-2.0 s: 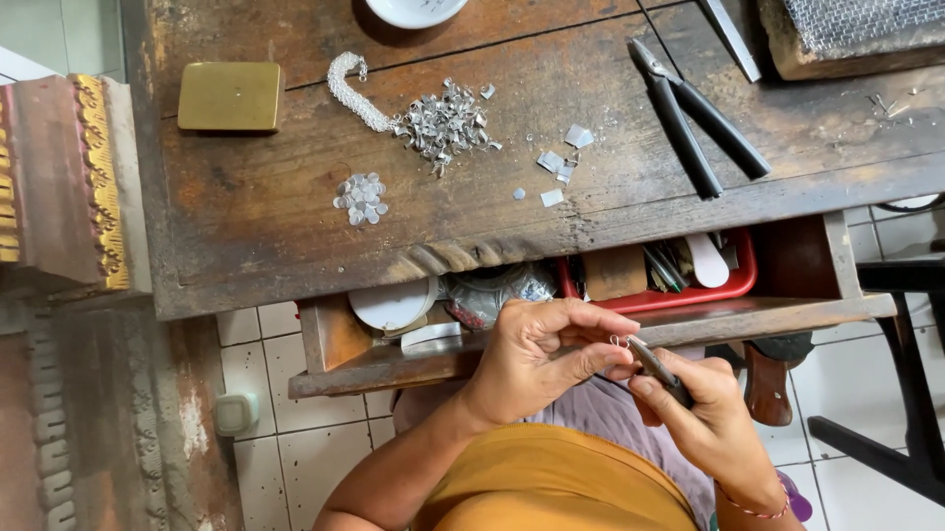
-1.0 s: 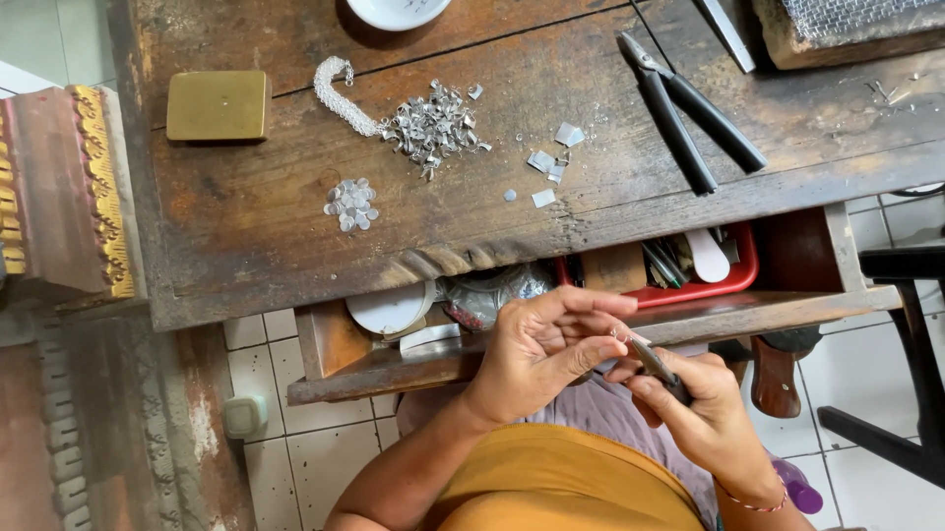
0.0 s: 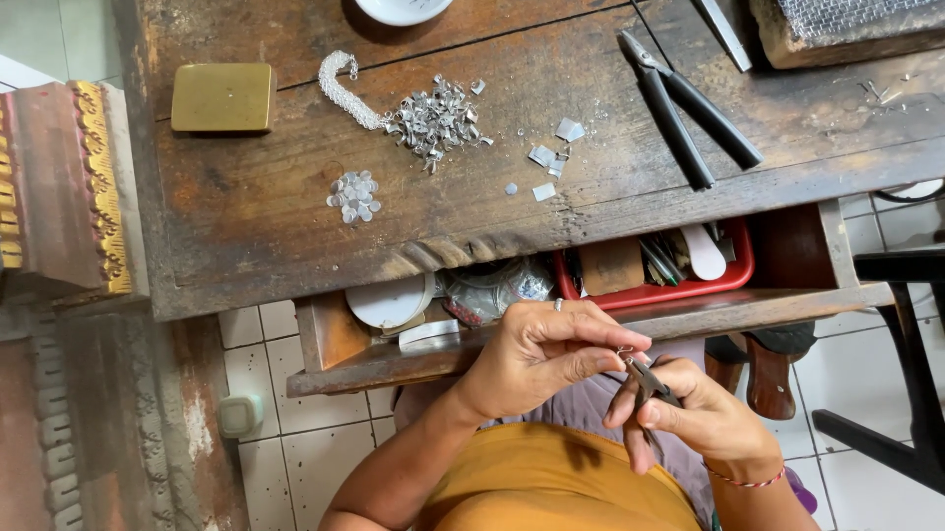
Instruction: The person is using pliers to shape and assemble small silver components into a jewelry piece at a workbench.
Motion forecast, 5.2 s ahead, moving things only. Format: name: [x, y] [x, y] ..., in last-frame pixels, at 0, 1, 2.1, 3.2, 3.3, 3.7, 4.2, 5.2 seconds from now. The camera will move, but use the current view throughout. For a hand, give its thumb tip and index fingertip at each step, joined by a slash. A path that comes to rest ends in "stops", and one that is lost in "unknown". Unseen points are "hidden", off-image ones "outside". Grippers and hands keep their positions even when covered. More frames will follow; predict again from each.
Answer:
dark steel pliers: [650, 388] [656, 386] [658, 373] [659, 376] [658, 375] [662, 375] [661, 373] [673, 377]
right hand: [640, 410]/[610, 426] [648, 405]/[612, 421] [632, 381]/[610, 389] [640, 393]/[613, 407] [630, 384]/[626, 413] [634, 367]/[638, 385] [635, 364]/[625, 360] [642, 374]/[640, 346]

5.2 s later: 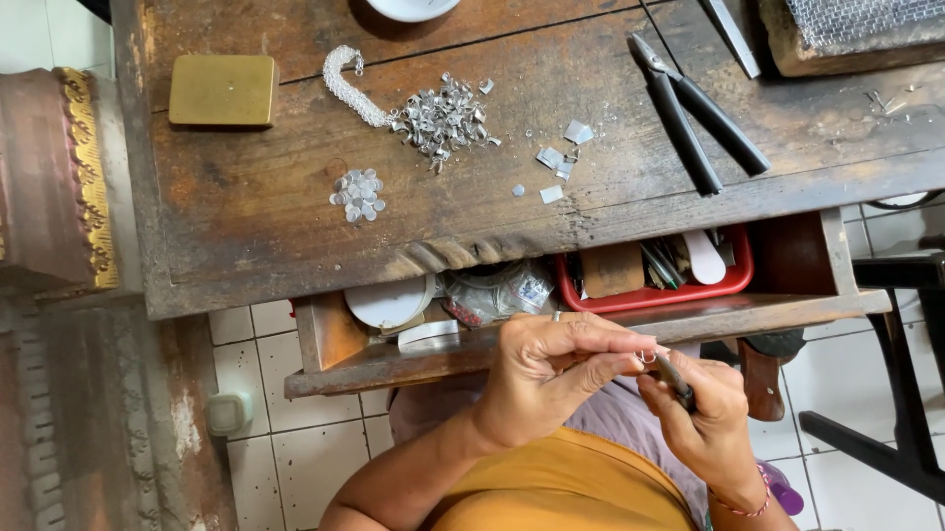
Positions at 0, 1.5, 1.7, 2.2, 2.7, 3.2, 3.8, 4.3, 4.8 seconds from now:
small silver wire jewelry piece: [647, 357] [655, 339] [661, 346] [666, 369] [667, 368] [659, 356] [655, 362] [649, 356] [648, 357]
left hand: [634, 364]/[645, 343] [645, 351]/[644, 337] [650, 361]/[645, 341] [660, 382]/[669, 357] [655, 378]/[665, 356] [651, 368]/[662, 337] [644, 378]/[649, 353] [640, 369]/[645, 347] [644, 372]/[649, 345]
right hand: [644, 378]/[643, 350] [657, 353]/[653, 338] [665, 353]/[659, 346] [661, 376]/[655, 364] [651, 382]/[649, 359] [646, 380]/[636, 348] [642, 386]/[634, 392] [639, 379]/[639, 384] [646, 378]/[648, 372]

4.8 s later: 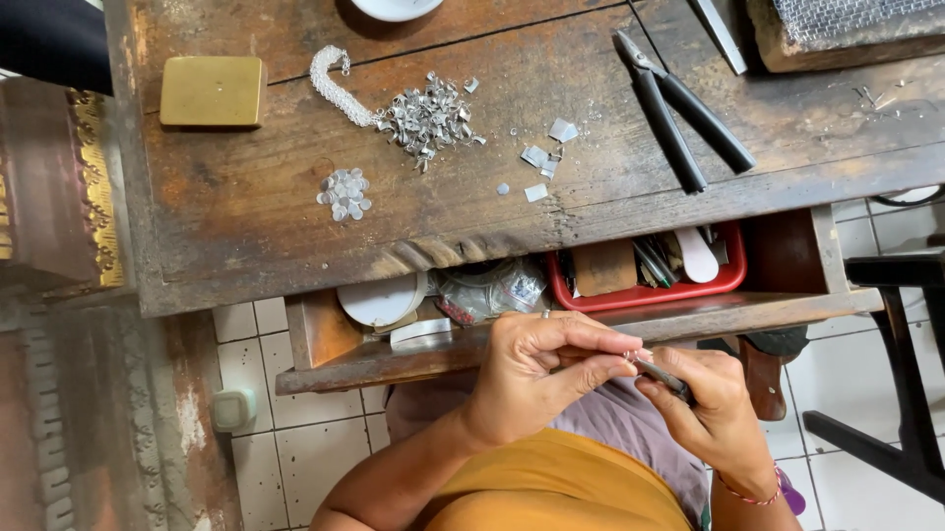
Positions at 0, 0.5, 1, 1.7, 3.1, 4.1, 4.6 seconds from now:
dark steel pliers: [664, 381] [660, 377] [666, 390] [669, 395] [684, 385] [671, 385] [669, 388]
small silver wire jewelry piece: [632, 355] [638, 350] [642, 370] [651, 379] [671, 362] [647, 364] [649, 366]
left hand: [628, 371]/[633, 344] [633, 363]/[639, 339] [632, 375]/[643, 357] [646, 391]/[657, 373] [658, 391]/[680, 344] [641, 377]/[653, 358] [638, 373]/[654, 353]
right hand: [636, 377]/[638, 371] [635, 385]/[615, 390] [646, 404]/[624, 422] [654, 414]/[635, 435] [665, 401]/[639, 416] [649, 392]/[632, 406] [652, 403]/[630, 425]

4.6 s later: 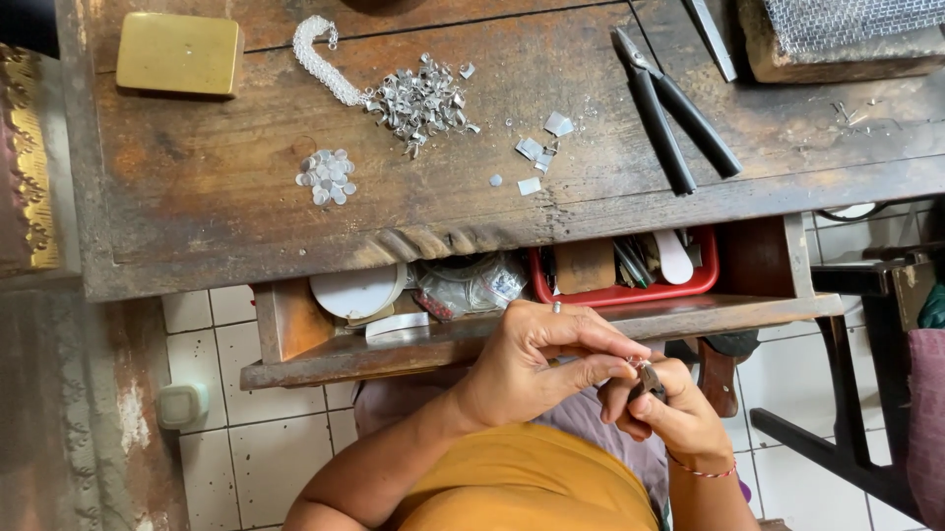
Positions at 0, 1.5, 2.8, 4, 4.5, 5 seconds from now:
dark steel pliers: [650, 385] [648, 378] [647, 380] [647, 381] [797, 158] [802, 156]
small silver wire jewelry piece: [638, 363] [635, 353] [629, 350] [627, 354] [526, 255] [496, 228]
left hand: [627, 370]/[643, 350] [629, 364]/[639, 342] [626, 362]/[636, 341] [624, 368]/[632, 345] [518, 255]/[513, 261] [481, 231]/[506, 233]
right hand: [634, 400]/[609, 422] [633, 392]/[601, 405] [632, 394]/[611, 422] [626, 393]/[608, 413] [797, 168]/[804, 133] [654, 112]/[679, 79]

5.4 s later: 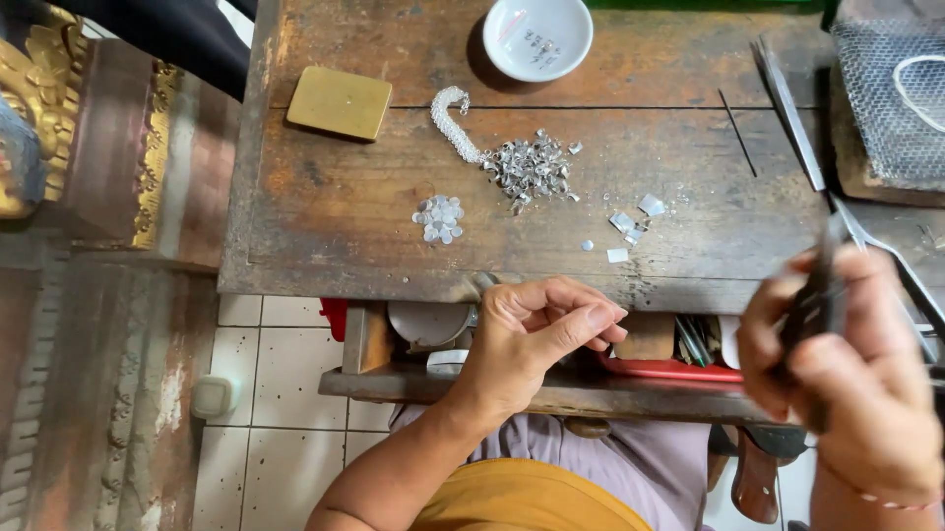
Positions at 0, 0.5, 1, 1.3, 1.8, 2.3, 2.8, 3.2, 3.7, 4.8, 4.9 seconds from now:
dark steel pliers: [881, 261] [881, 261] [881, 261] [881, 261] [881, 261] [881, 261] [873, 254] [894, 271] [715, 419] [683, 441] [685, 442]
black-handled wire cutters: [817, 310] [688, 394] [686, 396] [684, 398] [680, 396] [740, 348] [766, 242] stops
small silver wire jewelry piece: [620, 310] [645, 348] [639, 355] [640, 355] [643, 350] [642, 306] [630, 326] [635, 329] [654, 357] [658, 409] [661, 409]
left hand: [609, 313]/[616, 319] [634, 339]/[646, 346] [629, 342]/[639, 349] [635, 345]/[643, 356] [638, 339]/[635, 357] [629, 305]/[633, 312] [623, 335]/[620, 317] [631, 340]/[627, 329] [644, 362]/[644, 343] [650, 412]/[657, 393] [654, 417]/[660, 398]
right hand: [806, 349]/[801, 280] [649, 400]/[636, 386] [646, 402]/[625, 372] [650, 408]/[618, 369] [647, 407]/[617, 344] [714, 356]/[703, 339] [870, 241]/[880, 226] [876, 264]/[891, 265] [688, 423]/[653, 425] [660, 453]/[630, 461] [665, 458]/[633, 465]

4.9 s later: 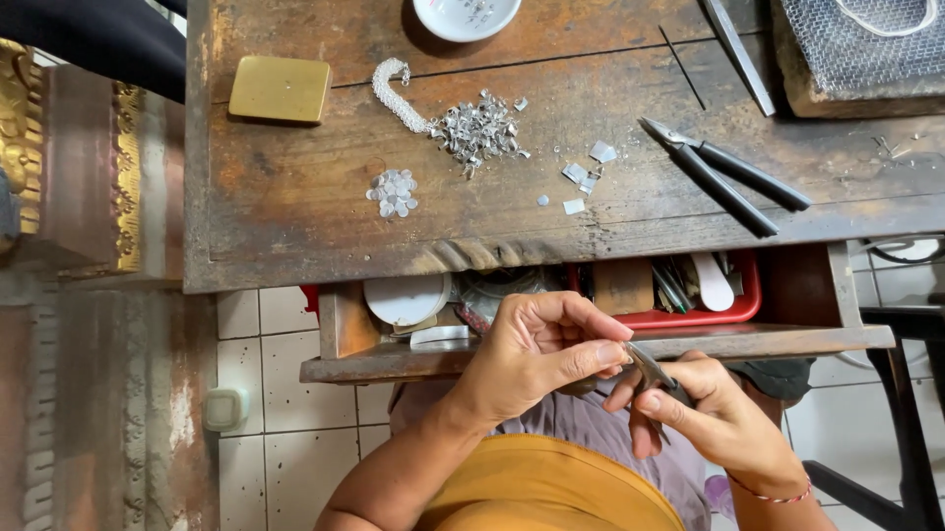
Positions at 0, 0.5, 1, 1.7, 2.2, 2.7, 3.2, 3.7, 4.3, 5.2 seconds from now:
dark steel pliers: [657, 379] [667, 380] [674, 381] [671, 388] [674, 388] [681, 379] [686, 381] [683, 374] [684, 380] [676, 376]
small silver wire jewelry piece: [625, 347] [631, 352] [641, 350] [643, 356] [645, 353] [650, 347] [654, 353] [653, 345] [658, 350] [648, 346]
left hand: [618, 355]/[623, 336] [626, 358]/[630, 343] [634, 361]/[643, 342] [636, 357]/[650, 346] [638, 357]/[647, 341] [642, 351]/[653, 336] [646, 356]/[658, 342] [644, 346]/[658, 333] [650, 358]/[657, 341] [643, 357]/[647, 341]
right hand: [638, 397]/[611, 409] [659, 403]/[645, 432] [658, 399]/[644, 430] [665, 408]/[650, 442] [659, 405]/[646, 434] [651, 394]/[642, 411] [662, 396]/[651, 424] [654, 389]/[629, 401] [661, 395]/[624, 408] [646, 385]/[626, 392]

